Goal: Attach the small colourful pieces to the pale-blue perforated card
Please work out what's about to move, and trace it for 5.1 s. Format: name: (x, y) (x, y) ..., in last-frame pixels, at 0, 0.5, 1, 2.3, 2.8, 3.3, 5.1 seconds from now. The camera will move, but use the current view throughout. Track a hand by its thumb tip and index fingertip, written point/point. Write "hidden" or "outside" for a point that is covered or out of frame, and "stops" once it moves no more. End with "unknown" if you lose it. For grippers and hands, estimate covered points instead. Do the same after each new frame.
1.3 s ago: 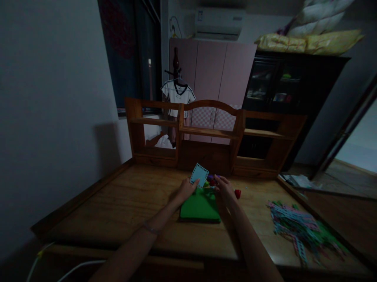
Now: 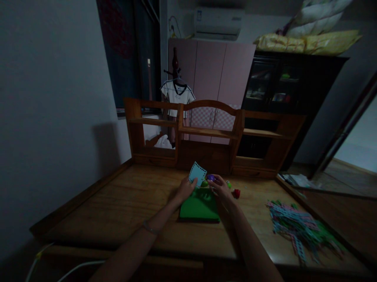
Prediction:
small purple toy piece: (211, 178) (210, 179) (208, 181) (205, 183) (205, 184) (206, 186) (208, 184)
left hand: (197, 179)/(198, 184) (198, 178)/(197, 179) (198, 177)/(197, 181) (202, 183)/(203, 183) (200, 187)/(201, 188) (202, 189)/(201, 188) (203, 186)/(205, 184)
right hand: (212, 181)/(212, 178) (211, 179)/(211, 180) (208, 186)/(208, 179) (206, 187)/(205, 185) (205, 188)/(206, 184) (204, 190)/(206, 188) (206, 186)/(206, 186)

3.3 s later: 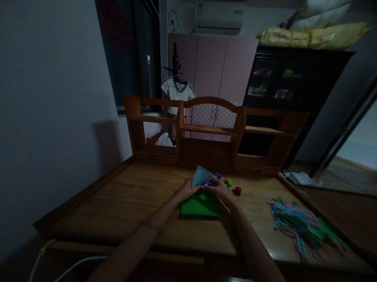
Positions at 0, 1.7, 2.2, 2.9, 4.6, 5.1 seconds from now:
pale-blue perforated card: (201, 176) (204, 174) (201, 174) (200, 172) (195, 169) (197, 169)
left hand: (203, 186)/(202, 185) (204, 183)/(206, 181) (201, 178)/(201, 179) (199, 176)/(199, 178) (192, 169)/(198, 175) (195, 171)/(198, 175)
right hand: (205, 187)/(207, 186) (207, 183)/(207, 184) (205, 188)/(202, 186) (206, 184)/(204, 185) (215, 180)/(215, 182) (215, 181)/(215, 180)

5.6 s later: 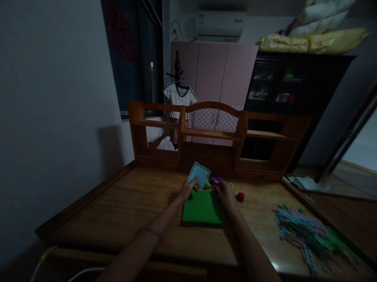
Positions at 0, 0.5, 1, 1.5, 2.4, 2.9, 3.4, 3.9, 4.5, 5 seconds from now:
pale-blue perforated card: (199, 175) (199, 175) (199, 176) (201, 177) (192, 171) (190, 173) (190, 173) (189, 171) (193, 171) (198, 173)
small purple toy piece with eye: (229, 194) (229, 194) (229, 194) (229, 194) (229, 194) (229, 194) (229, 194) (226, 191) (213, 183) (210, 183)
left hand: (197, 176)/(200, 181) (198, 176)/(200, 182) (199, 178)/(200, 181) (200, 179)/(201, 182) (191, 175)/(191, 179) (190, 174)/(191, 178) (190, 175)/(191, 176) (192, 175)/(192, 176) (196, 177)/(196, 178) (200, 179)/(199, 181)

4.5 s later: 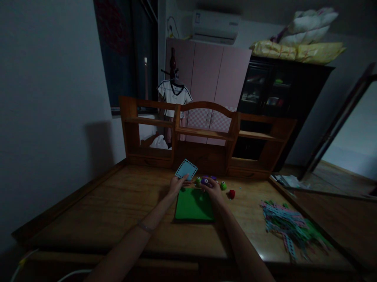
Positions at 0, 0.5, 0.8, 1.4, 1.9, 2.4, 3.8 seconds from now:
pale-blue perforated card: (186, 170) (191, 172) (192, 172) (195, 172) (197, 174) (199, 176) (199, 177)
small purple toy piece with eye: (206, 181) (203, 181) (203, 180) (197, 184) stops
left hand: (189, 175)/(189, 176) (193, 178)/(192, 180) (192, 178)/(191, 183) (193, 178)/(193, 181) (195, 179)/(195, 181) stops
right hand: (202, 185)/(203, 179) (202, 185)/(202, 179) (204, 182)/(203, 180) (200, 188)/(200, 183) (198, 188)/(198, 185) (198, 187)/(198, 188) (199, 188)/(199, 189)

